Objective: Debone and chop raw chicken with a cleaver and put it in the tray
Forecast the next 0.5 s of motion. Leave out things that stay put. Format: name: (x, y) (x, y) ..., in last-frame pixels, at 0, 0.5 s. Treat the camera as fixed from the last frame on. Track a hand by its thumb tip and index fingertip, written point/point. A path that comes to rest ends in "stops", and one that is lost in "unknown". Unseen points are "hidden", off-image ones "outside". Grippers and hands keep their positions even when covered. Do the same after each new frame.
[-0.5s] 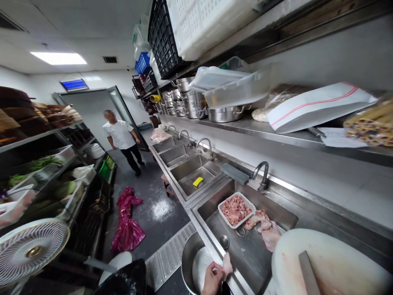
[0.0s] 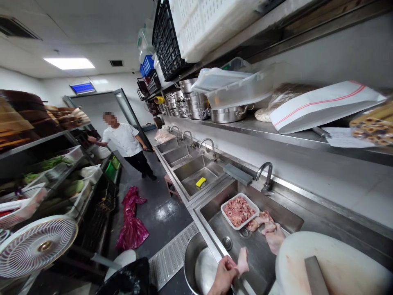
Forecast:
raw chicken drumstick: (243, 261) (291, 284)
left hand: (242, 269)/(234, 267) (286, 289)/(274, 286)

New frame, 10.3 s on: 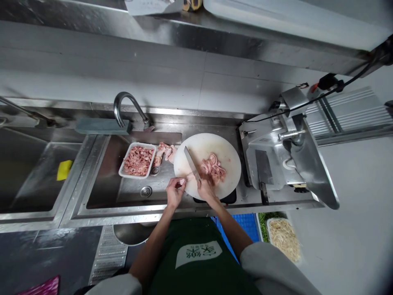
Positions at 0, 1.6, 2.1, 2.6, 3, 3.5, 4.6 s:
steel cleaver: (192, 164) (204, 148) (196, 156) (189, 162) (186, 164) hidden (208, 172)
left hand: (185, 181)/(184, 180) (180, 185)/(180, 184) (191, 184)/(194, 183) (179, 188)/(178, 186) (192, 188)/(194, 185) (204, 169)/(209, 167) (193, 176)/(190, 178)
right hand: (199, 179)/(198, 174) (207, 175)/(207, 165) unknown

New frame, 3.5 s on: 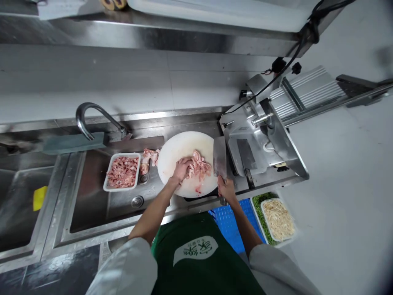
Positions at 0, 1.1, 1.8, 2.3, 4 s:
steel cleaver: hidden (192, 170) (187, 174) (175, 170) (232, 176)
left hand: (189, 167)/(194, 164) (178, 176)/(176, 179) (175, 184)/(177, 182) (180, 183)/(183, 182) (182, 165)/(180, 165)

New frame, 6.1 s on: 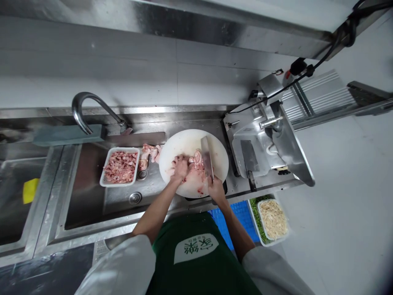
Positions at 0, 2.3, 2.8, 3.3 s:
steel cleaver: (207, 157) hidden (194, 162) (184, 158)
left hand: (192, 162)/(189, 159) (189, 179)/(189, 176) (189, 179)/(189, 178) (191, 184)/(193, 181)

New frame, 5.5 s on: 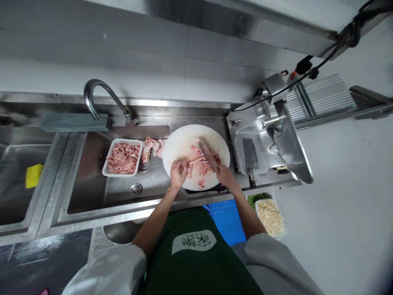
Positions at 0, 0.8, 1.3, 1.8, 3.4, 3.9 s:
steel cleaver: (208, 156) (194, 157) (185, 161) (181, 163) (195, 162) hidden
small raw chicken piece: (187, 167) (185, 170) (183, 171) (183, 171) (184, 170) (182, 173)
left hand: (186, 165)/(186, 164) (186, 174)/(184, 172) (162, 182)/(162, 184) (170, 176)/(172, 176) (184, 170)/(181, 171) (183, 173)/(184, 173)
right hand: (215, 167)/(215, 164) (202, 170)/(201, 166) (193, 180)/(192, 180) (188, 182)/(187, 178) (202, 177)/(202, 172) unknown

